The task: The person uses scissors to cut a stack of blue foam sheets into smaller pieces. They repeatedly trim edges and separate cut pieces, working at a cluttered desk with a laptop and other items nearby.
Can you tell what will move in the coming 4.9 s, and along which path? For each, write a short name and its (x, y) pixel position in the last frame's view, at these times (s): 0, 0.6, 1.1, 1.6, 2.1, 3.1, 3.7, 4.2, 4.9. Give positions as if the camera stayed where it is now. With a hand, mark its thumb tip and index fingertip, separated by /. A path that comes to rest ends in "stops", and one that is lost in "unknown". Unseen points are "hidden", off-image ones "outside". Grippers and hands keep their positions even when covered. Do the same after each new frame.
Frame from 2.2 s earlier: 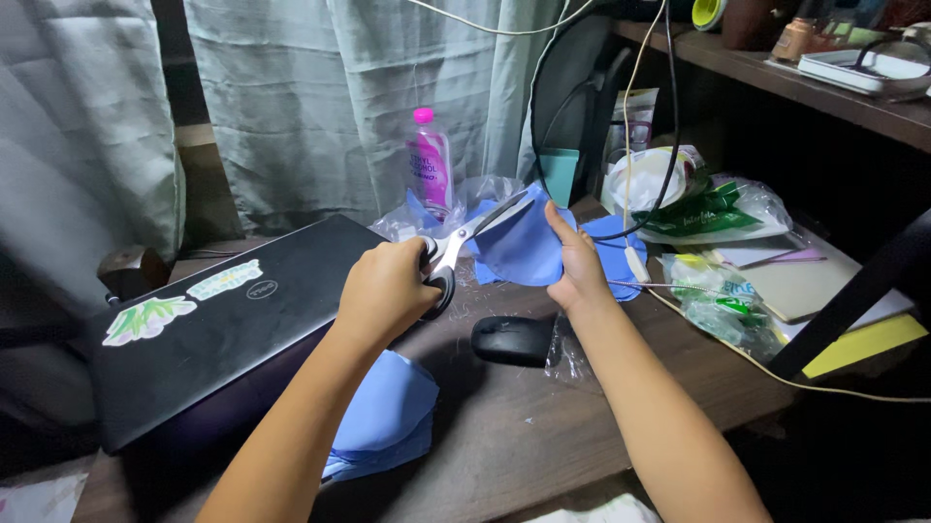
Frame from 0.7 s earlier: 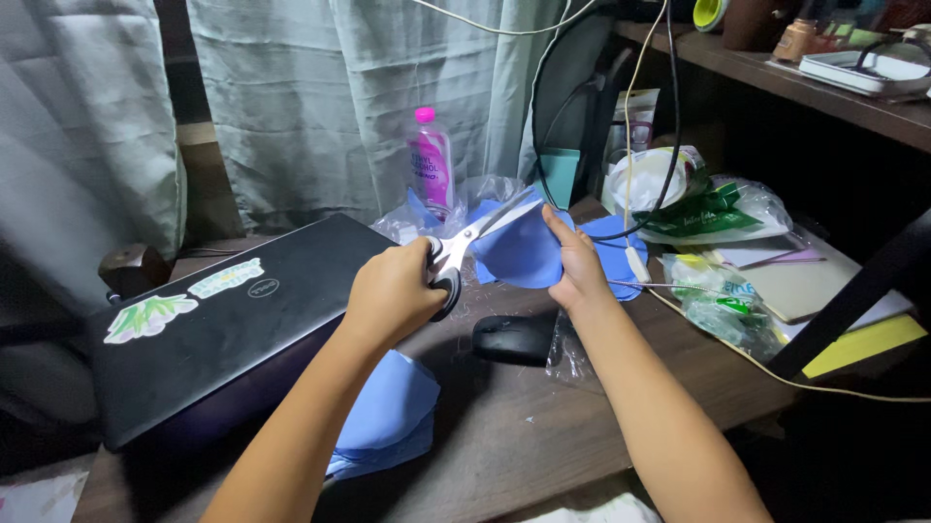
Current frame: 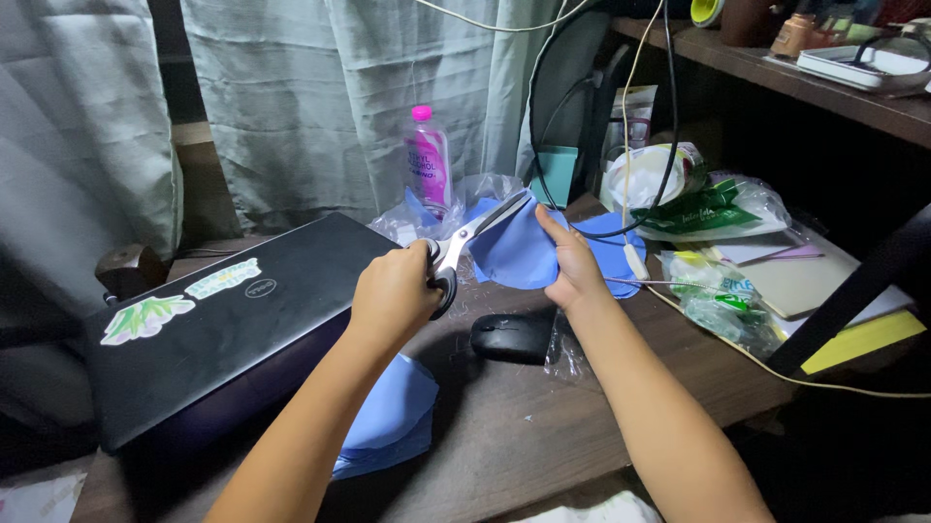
black-handled metal scissors: (464, 234) (463, 238) (473, 241) (473, 237) (470, 234) (471, 245) (470, 245) (469, 243) (449, 197)
rounded blue foam sheet: (518, 248) (521, 251) (524, 248) (524, 248) (523, 248) (518, 254) (517, 256) (517, 257) (494, 279)
left hand: (434, 281)/(422, 268) (432, 283)/(422, 274) (463, 298)/(441, 295) (444, 286)/(434, 266) (445, 286)/(430, 264) (448, 293)/(438, 278) (449, 291)/(436, 288) (486, 303)/(440, 276) (463, 259)/(456, 248)
right hand: (542, 210)/(528, 208) (542, 212)/(530, 212) (548, 209)/(531, 206) (547, 209)/(532, 208) (546, 210)/(535, 206) (537, 218)/(530, 205) (534, 219)/(527, 208) (534, 219)/(528, 210) (491, 244)/(489, 237)

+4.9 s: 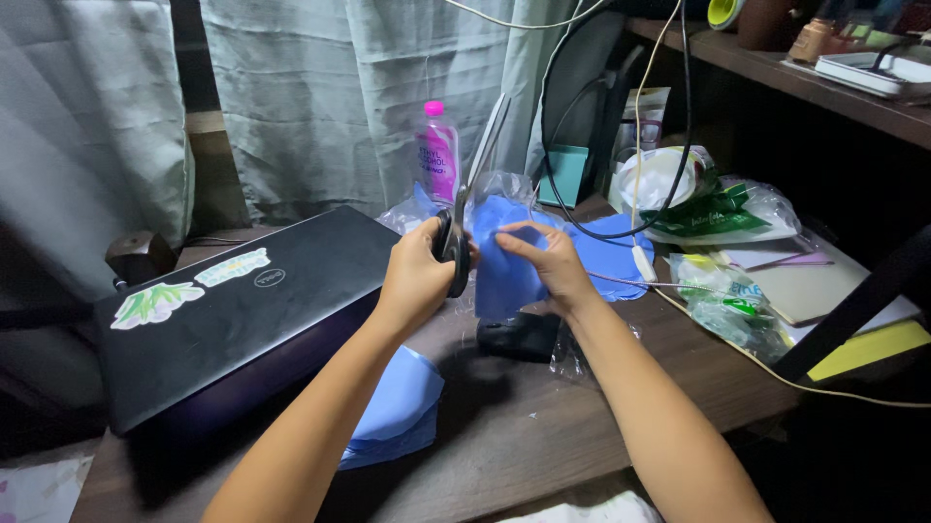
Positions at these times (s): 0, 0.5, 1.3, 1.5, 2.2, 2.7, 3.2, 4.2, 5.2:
black-handled metal scissors: (463, 193) (459, 195) (459, 195) (454, 196) (474, 207) (449, 190) (451, 184) (461, 195) (482, 221)
rounded blue foam sheet: (505, 276) (496, 291) (457, 300) (460, 302) (463, 304) (454, 281) (462, 289) (460, 268) (506, 276)
left hand: (474, 255)/(467, 245) (476, 257)/(466, 232) (476, 260)/(466, 239) (477, 261)/(466, 240) (466, 261)/(464, 246) (461, 251)/(454, 230) (459, 244)/(459, 222) (458, 255)/(455, 231) (481, 280)/(448, 256)
right hand: (502, 241)/(500, 234) (488, 260)/(488, 232) (478, 271)/(465, 268) (482, 266)/(464, 271) (492, 265)/(483, 265) (489, 258)/(484, 256) (482, 270)/(479, 246) (487, 255)/(482, 234) (521, 230)/(513, 233)

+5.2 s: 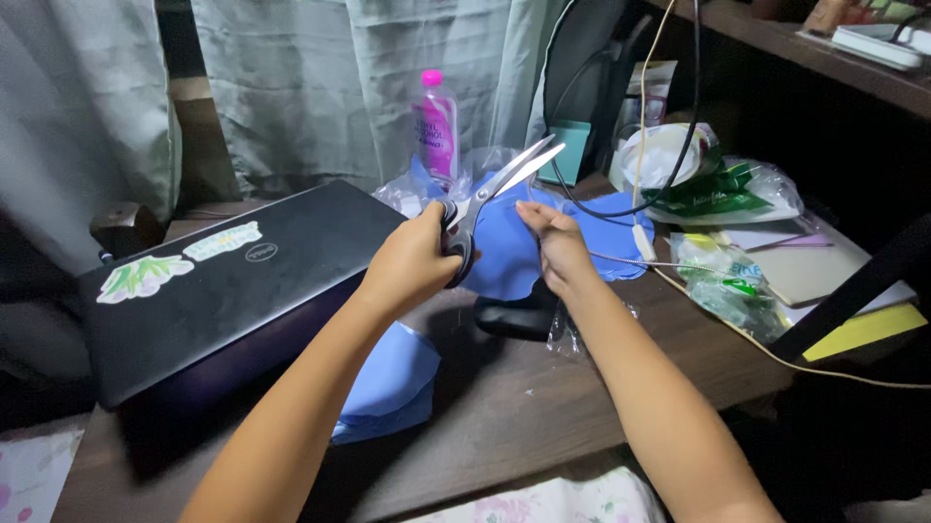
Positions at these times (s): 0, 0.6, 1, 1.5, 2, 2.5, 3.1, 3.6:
black-handled metal scissors: (482, 196) (478, 205) (474, 206) (477, 219) (475, 217) (475, 222) (476, 228) (479, 230)
rounded blue foam sheet: (505, 254) (502, 249) (507, 251) (504, 254) (507, 251) (520, 235) stops
left hand: (479, 257)/(445, 233) (451, 257)/(440, 236) (457, 261)/(440, 229) (453, 270)/(437, 253) (454, 266)/(436, 251) (452, 270)/(437, 247) (450, 275)/(439, 256) (465, 281)/(444, 271)
right hand: (521, 207)/(513, 210) (522, 213)/(513, 215) (524, 210)/(516, 210) (525, 214)/(517, 209) (529, 211)/(522, 205) (550, 193)/(538, 191) stops

